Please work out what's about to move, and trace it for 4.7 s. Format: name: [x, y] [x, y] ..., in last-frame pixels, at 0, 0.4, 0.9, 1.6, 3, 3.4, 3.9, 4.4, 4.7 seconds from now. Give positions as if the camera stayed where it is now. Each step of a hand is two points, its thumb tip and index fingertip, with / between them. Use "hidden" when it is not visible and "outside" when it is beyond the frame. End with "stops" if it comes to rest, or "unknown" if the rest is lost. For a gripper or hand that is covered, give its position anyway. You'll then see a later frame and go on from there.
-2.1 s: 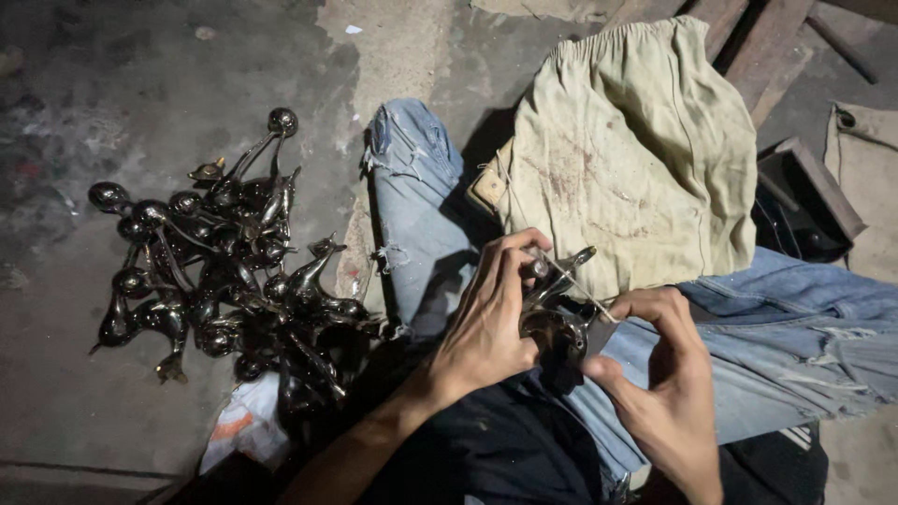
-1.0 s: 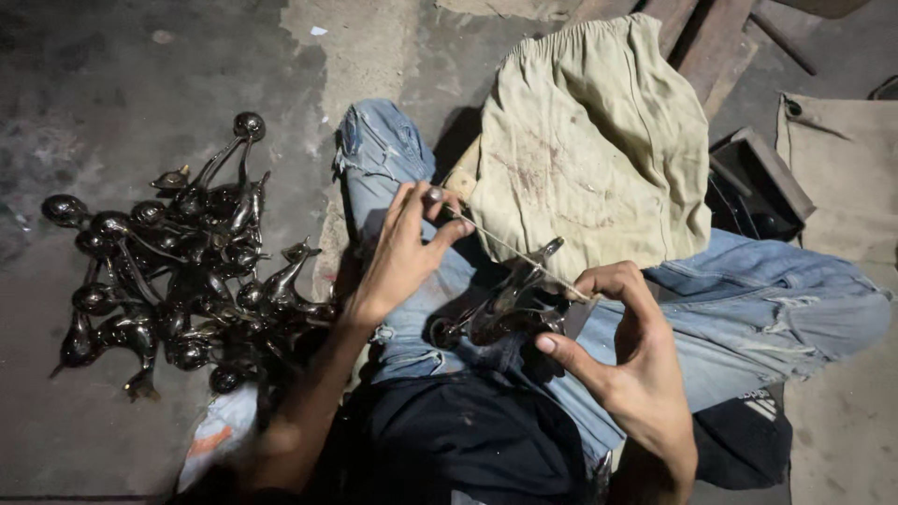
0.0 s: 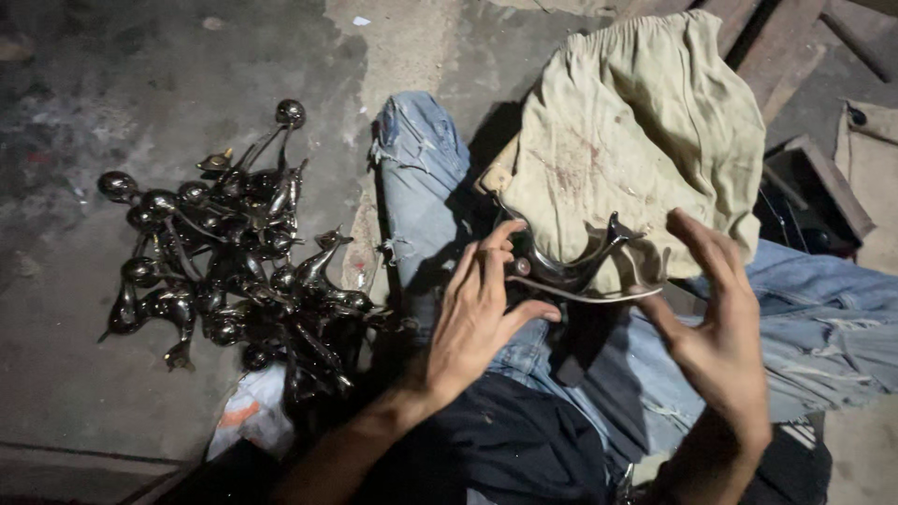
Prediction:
dark glossy metal bird figurine: [564, 275] [558, 279] [538, 305] [533, 311] [508, 297] [512, 293] [525, 274] [526, 273] [533, 272]
metal chisel with red band: [516, 267] [519, 271] [503, 283] [512, 282] [487, 284] [486, 275] [463, 274] [460, 272] [473, 264]
white string loop: [586, 299] [586, 262] [550, 300] [542, 300] [537, 308] stops
left hand: [559, 317]/[512, 230] [562, 316]/[514, 257] [523, 338]/[520, 260] [524, 326]/[535, 268] [520, 358]/[519, 283] [520, 337]/[519, 271] [493, 313]/[508, 255] [496, 322]/[487, 263] [499, 303]/[501, 250]
right hand: [634, 290]/[674, 214] [633, 256]/[634, 202] [572, 340]/[584, 297] [552, 345]/[571, 312] [500, 354]/[518, 324] [501, 341]/[518, 299] [473, 362]/[485, 288] [474, 359]/[474, 295] [472, 334]/[479, 286]

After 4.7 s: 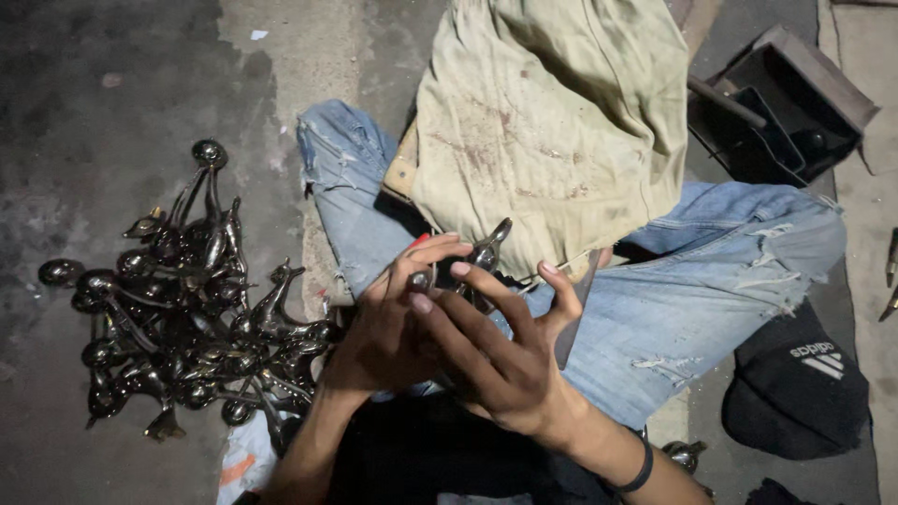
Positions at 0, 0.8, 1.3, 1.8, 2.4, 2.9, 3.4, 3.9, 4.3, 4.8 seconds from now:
dark glossy metal bird figurine: [470, 278] [454, 302] stops
metal chisel with red band: [420, 275] [321, 174] [543, 159] [565, 178] [571, 178] [565, 187] [568, 174] [576, 170] [572, 179] [548, 177]
dark wooden striking stick: [575, 309] [575, 309] [591, 313] [810, 272] [744, 82] [636, 148] [644, 129] [621, 134] [706, 121] [740, 149]
left hand: [457, 309]/[446, 252] [358, 182]/[342, 163] [548, 198]/[555, 138] [548, 189]/[576, 142] [544, 191]/[579, 143] [544, 192]/[573, 179] [542, 196]/[570, 171] [551, 204]/[572, 148] [556, 216]/[583, 165] [544, 194]/[560, 169]
right hand: [427, 353]/[421, 302] [696, 275]/[720, 253] [593, 302]/[633, 259] [815, 261]/[875, 235] [745, 182]/[817, 74] [705, 201]/[670, 116] [665, 179]/[639, 105] [666, 202]/[650, 108] [704, 201]/[733, 104] [693, 228]/[750, 170]

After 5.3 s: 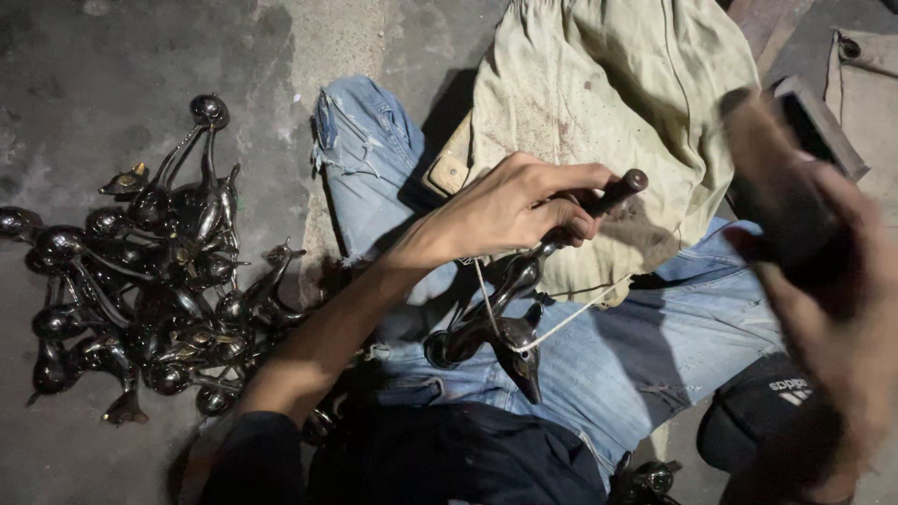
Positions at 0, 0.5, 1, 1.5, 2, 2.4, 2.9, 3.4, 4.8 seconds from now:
metal chisel with red band: [606, 201] [602, 214] [597, 206] [592, 204] [594, 196] [590, 196] [582, 197] [560, 195] [562, 206]
dark wooden striking stick: [786, 182] [865, 226] [716, 223] [845, 195] [789, 166] [661, 170] [851, 115] [772, 144] [626, 171]
left hand: [587, 208]/[621, 172] [587, 222]/[623, 195] [581, 221]/[611, 191] [575, 216]/[609, 180] [570, 207]/[601, 189] [566, 201]/[601, 180] [562, 212]/[586, 195] [552, 219]/[571, 183] [553, 213]/[573, 190]
right hand: [768, 250]/[790, 211] [792, 253]/[798, 205] [732, 281]/[744, 194] [755, 235]/[749, 183] [747, 214]/[814, 142] [706, 247]/[704, 158] [714, 192]/[757, 113] [706, 220]/[762, 163] [710, 250]/[675, 139]

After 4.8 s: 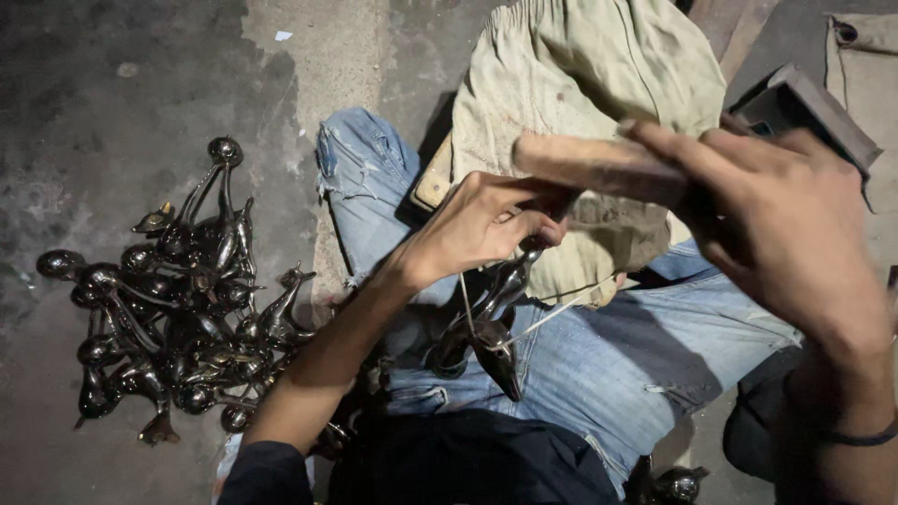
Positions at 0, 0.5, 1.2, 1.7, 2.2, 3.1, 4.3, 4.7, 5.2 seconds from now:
dark glossy metal bird figurine: [488, 320] [488, 320] [488, 320] [488, 320] [488, 320] [488, 320] [490, 307] [512, 336] [520, 312]
metal chisel with red band: [556, 210] [562, 201] [557, 197] [554, 194] [555, 191] [429, 269] [473, 296] [495, 309] [442, 214]
dark wooden striking stick: [617, 171] [712, 135] [701, 86] [616, 150] [622, 160] [701, 305] [671, 325] stops
white string loop: [502, 344] [502, 344] [502, 344] [502, 344] [502, 344] [502, 344] [468, 325] [548, 362] [530, 293]
left hand: [547, 218]/[565, 194] [546, 215]/[562, 197] [539, 215]/[560, 183] [539, 213]/[555, 187] [548, 214]/[562, 183] [473, 297]/[463, 296] [515, 326]/[482, 270] [556, 357]/[510, 324] [487, 213]/[466, 210]
right hand: [713, 243]/[661, 135] [697, 177]/[702, 85] [654, 145]/[659, 69] [673, 188]/[628, 117] [665, 216]/[633, 129] [729, 284]/[760, 263] [545, 327]/[557, 303] [578, 359]/[593, 310] [610, 298]/[609, 278]

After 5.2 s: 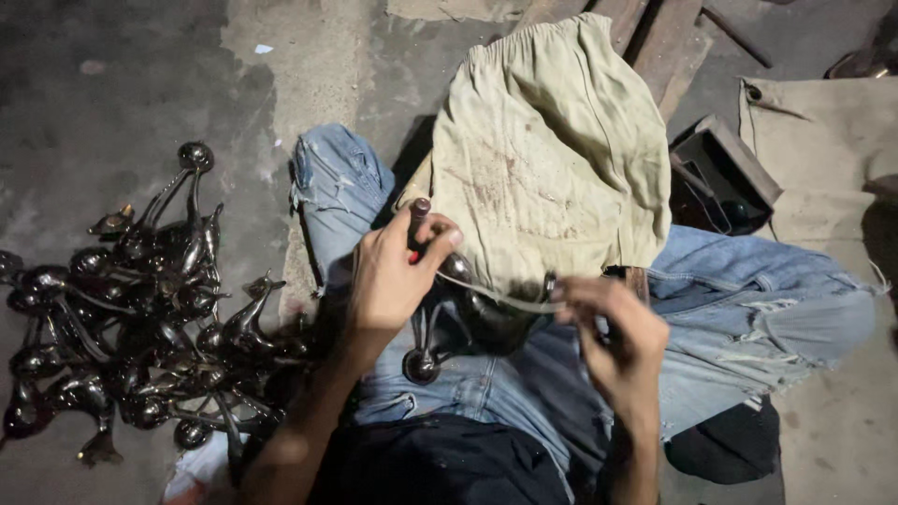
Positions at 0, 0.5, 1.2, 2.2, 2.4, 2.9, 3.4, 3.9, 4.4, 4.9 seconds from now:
metal chisel with red band: [417, 229] [395, 240] [552, 209] [583, 214] [584, 212] [585, 215] [581, 212] [563, 207] [571, 206] [571, 210]
dark wooden striking stick: [634, 302] [634, 302] [557, 345] [735, 249] [742, 188] [711, 183] [667, 194] [656, 179] [714, 97] [700, 147]
left hand: [460, 230]/[439, 226] [441, 241]/[426, 222] [554, 234]/[566, 204] [586, 236]/[596, 221] [582, 236]/[596, 218] [582, 239]/[594, 224] [575, 234]/[590, 218] [568, 227]/[571, 213] [569, 232]/[577, 207] [573, 233]/[582, 201]
right hand: [570, 311]/[569, 292] [574, 310]/[589, 286] [541, 333]/[576, 305] [700, 290]/[765, 256] [686, 208]/[766, 143] [669, 205]/[706, 139] [669, 228]/[676, 172] [642, 206]/[642, 145] [659, 159]/[686, 106] [670, 207]/[673, 149]

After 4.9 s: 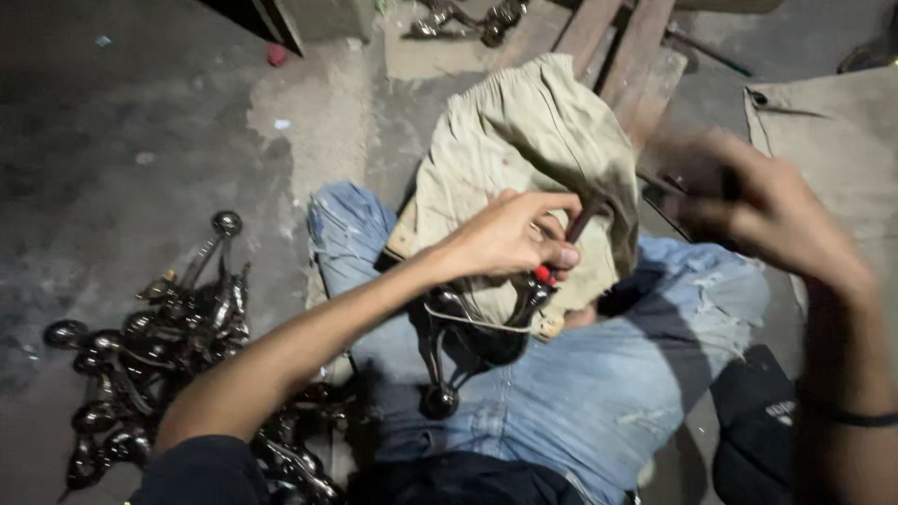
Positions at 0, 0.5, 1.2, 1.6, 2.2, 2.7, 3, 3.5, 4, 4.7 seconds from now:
dark glossy metal bird figurine: [491, 339] [491, 339] [491, 339] [491, 339] [491, 339] [491, 339] [491, 339] [496, 338] [496, 340] [414, 305]
metal chisel with red band: [571, 236] [575, 230] [579, 234] [575, 237] [535, 190] [400, 293] [404, 321] [434, 331] [441, 333] [372, 325]
dark wooden striking stick: [688, 161] [674, 168] [679, 200] [754, 139] [740, 199] [658, 299] [532, 362] stops
white string loop: [480, 324] [480, 324] [480, 324] [480, 324] [480, 324] [480, 324] [480, 324] [490, 344] [484, 347] [426, 321]
left hand: [576, 257]/[582, 225] [579, 250]/[580, 239] [579, 258]/[592, 232] [574, 262]/[587, 236] [547, 214]/[543, 168] [417, 301]/[412, 284] [425, 329]/[421, 318] [499, 359]/[435, 284] [509, 386]/[422, 284] [435, 343]/[357, 285]
right hand: [676, 222]/[671, 164] [658, 230]/[670, 175] [657, 244]/[665, 182] [687, 217]/[705, 141] [708, 255]/[743, 197] [662, 312]/[688, 276] [646, 296]/[653, 270] [586, 299]/[585, 274] [566, 285]/[560, 272] [489, 245]/[483, 236]

